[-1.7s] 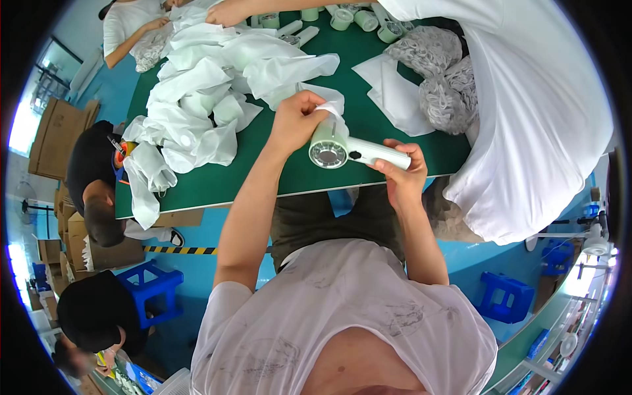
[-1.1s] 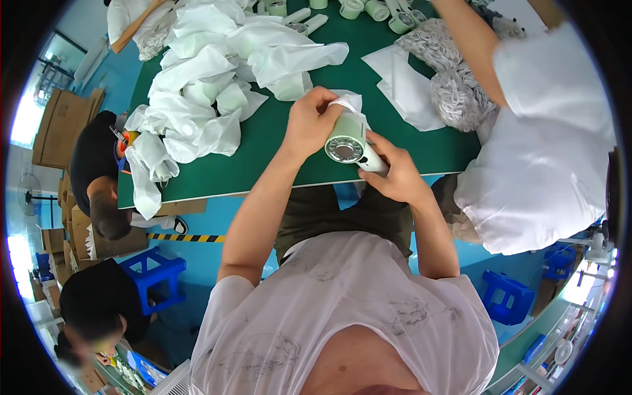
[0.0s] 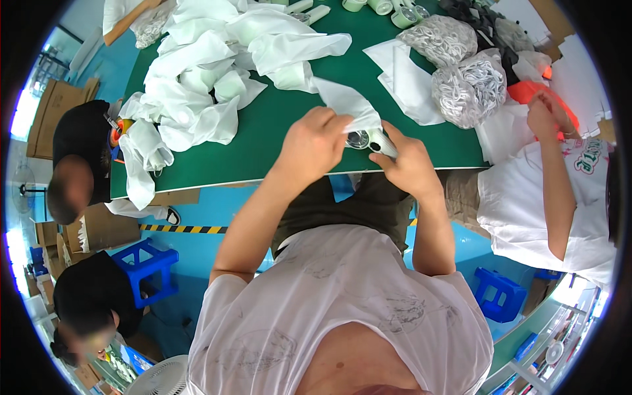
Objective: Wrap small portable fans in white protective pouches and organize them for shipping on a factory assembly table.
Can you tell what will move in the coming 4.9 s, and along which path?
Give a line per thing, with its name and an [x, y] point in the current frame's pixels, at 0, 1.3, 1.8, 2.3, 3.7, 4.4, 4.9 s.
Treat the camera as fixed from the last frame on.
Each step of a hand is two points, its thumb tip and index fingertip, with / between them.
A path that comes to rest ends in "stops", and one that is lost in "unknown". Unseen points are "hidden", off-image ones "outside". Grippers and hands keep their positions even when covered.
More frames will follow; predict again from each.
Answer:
white protective pouch: [348, 105] [380, 162] [125, 41] [133, 80] [153, 53] hidden hidden
white protective pouch: [409, 84] [409, 84] [409, 84] [409, 84] [382, 77] stops
left hand: [342, 134]/[347, 120] [351, 152]/[357, 108] [145, 70]/[121, 64] [136, 75]/[134, 76] [385, 122]/[363, 59] [366, 78]/[352, 59] [368, 85]/[361, 91]
right hand: [376, 157]/[382, 123] [375, 150]/[364, 132] [361, 93]/[358, 91] [400, 112]/[403, 105] [387, 71]/[389, 77] [375, 83]/[377, 87] [365, 90]/[362, 93]

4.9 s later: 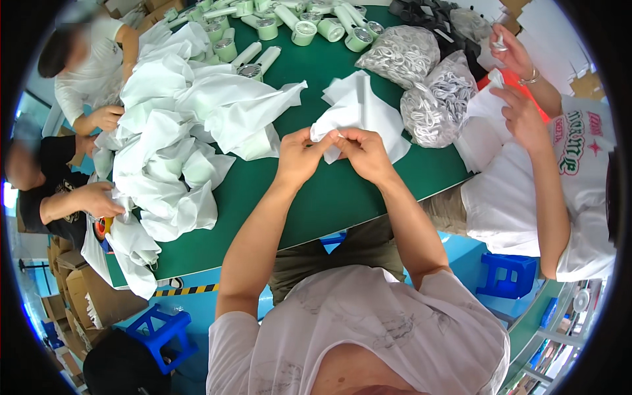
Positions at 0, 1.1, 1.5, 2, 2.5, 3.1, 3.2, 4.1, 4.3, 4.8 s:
white protective pouch: [346, 114] [344, 109] [326, 124] [331, 106] [349, 121] [318, 137] [315, 137] [328, 139] [327, 143] [314, 142]
coiled white cable: hidden [414, 86] [337, 155] [345, 119] [362, 109] hidden hidden hidden hidden hidden
mint green handheld fan: hidden hidden hidden hidden hidden [287, 28] [284, 30] [379, 105] [354, 169] [349, 172]
left hand: [335, 133]/[329, 138] [325, 136]/[325, 127] [320, 131]/[317, 123] [331, 117]/[330, 111] [353, 117]/[347, 109] [339, 134]/[333, 124] [339, 139]/[333, 127] [337, 131]/[331, 120] [336, 128]/[335, 123] [350, 156]/[355, 144]
right hand: [334, 137]/[331, 140] [419, 92]/[421, 83] [334, 158]/[332, 145] [341, 132]/[343, 126] [352, 120]/[359, 101] [320, 33]/[319, 29] [295, 30]/[288, 24] [382, 130]/[378, 107] [375, 186]/[370, 123] [360, 188]/[354, 135]

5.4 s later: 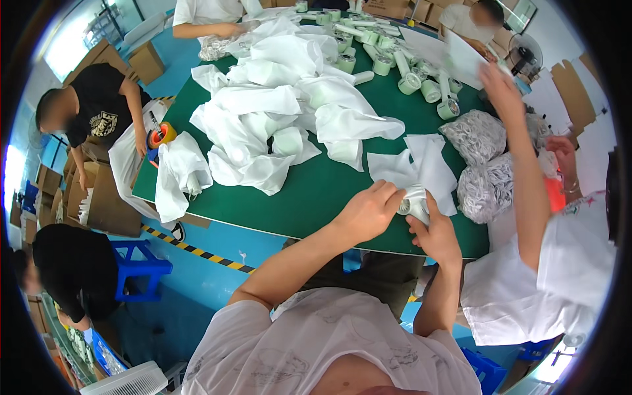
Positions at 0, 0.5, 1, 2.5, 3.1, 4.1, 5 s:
white protective pouch: [397, 176] [391, 180] [394, 197] [178, 93] [200, 85] [200, 85] hidden
white protective pouch: [434, 170] [434, 170] [434, 170] [434, 170] [427, 167] [423, 181] [408, 164]
left hand: [393, 211]/[402, 190] [388, 221]/[398, 209] [403, 258]/[403, 250] [201, 83]/[196, 89] [181, 72]/[164, 73] [403, 168]/[397, 166] [390, 153]/[385, 150]
right hand: [412, 221]/[425, 192] [398, 214]/[411, 178] [408, 209]/[414, 188] [387, 228]/[382, 220] [425, 187]/[434, 182] [443, 158]/[421, 170] [407, 192]/[409, 182]

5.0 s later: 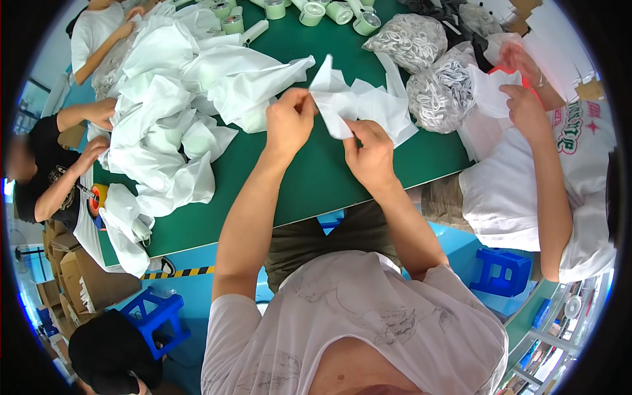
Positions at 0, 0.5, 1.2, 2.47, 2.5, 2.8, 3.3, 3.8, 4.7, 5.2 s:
white protective pouch: [338, 102] [341, 102] [336, 100] [340, 109] [340, 109] [334, 94] [330, 103] [317, 102] [327, 92] [318, 110]
coiled white cable: hidden hidden hidden hidden hidden [446, 87] [442, 90] [342, 112] hidden hidden
left hand: [313, 97]/[307, 96] [329, 115]/[301, 81] [331, 123]/[331, 112] [318, 109]/[320, 108] [318, 109]/[321, 106] [329, 119]/[324, 107] [325, 117]/[319, 112] [321, 109]/[320, 99] [307, 72]/[309, 64] [329, 108]/[330, 97]
right hand: [350, 133]/[347, 121] [344, 123]/[343, 118] [349, 125]/[353, 112] [441, 88]/[446, 83] [443, 88]/[447, 84] [443, 87]/[446, 88] [440, 79]/[445, 76] [338, 116]/[338, 108] [404, 82]/[405, 76] [332, 42]/[329, 37]

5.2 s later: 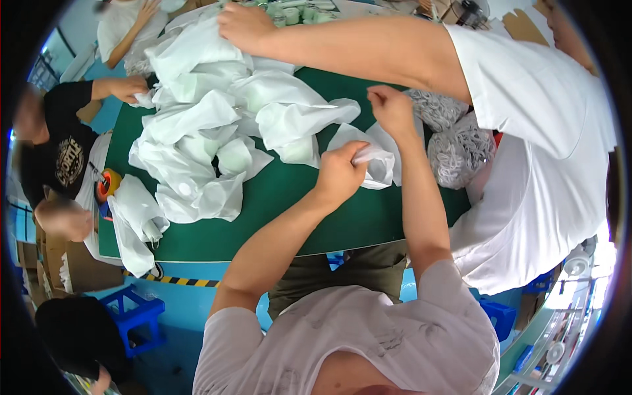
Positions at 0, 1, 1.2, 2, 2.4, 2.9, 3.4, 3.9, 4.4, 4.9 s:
white protective pouch: [365, 158] [365, 154] [359, 156] [361, 147] [362, 151] [367, 156] [366, 155] [354, 154] [335, 176] [336, 230]
mint green handheld fan: hidden [370, 82] [398, 155] [373, 179] [380, 182] [379, 180] [377, 175] [372, 175] hidden hidden
left hand: [364, 154]/[367, 144] [357, 143]/[356, 133] [357, 144]/[357, 136] [360, 149]/[365, 139] [349, 165]/[362, 149] [360, 171]/[368, 155] [360, 152]/[364, 142] [367, 213]/[384, 191] [369, 233]/[384, 220] [374, 270]/[391, 261]
right hand: [374, 91]/[372, 87] [379, 109]/[388, 107] [406, 174]/[415, 139] [391, 194]/[389, 144] [394, 197]/[397, 162] [379, 203]/[398, 162] [385, 208]/[394, 165] [381, 208]/[394, 166] [375, 213]/[396, 164] [353, 249]/[355, 206]

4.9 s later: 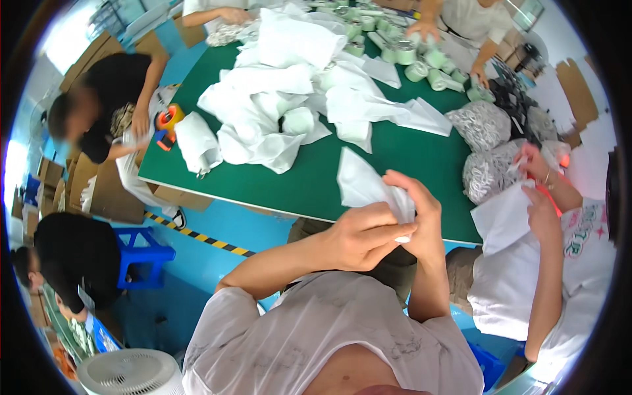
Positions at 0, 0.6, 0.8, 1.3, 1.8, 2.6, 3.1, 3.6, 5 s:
white protective pouch: [373, 190] [230, 67] [202, 37] [228, 69] hidden hidden hidden hidden hidden
white protective pouch: [423, 117] [423, 117] [423, 117] [423, 108] [421, 115] [435, 187] [427, 188] [416, 177] [420, 183]
left hand: [398, 234]/[415, 225] [219, 92]/[209, 62] [195, 47]/[188, 42] [218, 77]/[219, 75] [209, 46]/[202, 41] [399, 172]/[399, 171] [397, 182]/[397, 163] [393, 173]/[391, 156] [419, 176]/[408, 164]
right hand: [383, 215]/[393, 176] [425, 106]/[419, 96] [428, 97]/[433, 93] [418, 135]/[424, 130] [423, 138]/[426, 137] [432, 196]/[453, 185] [426, 199]/[436, 184] [414, 206]/[416, 199] [412, 186]/[409, 195]

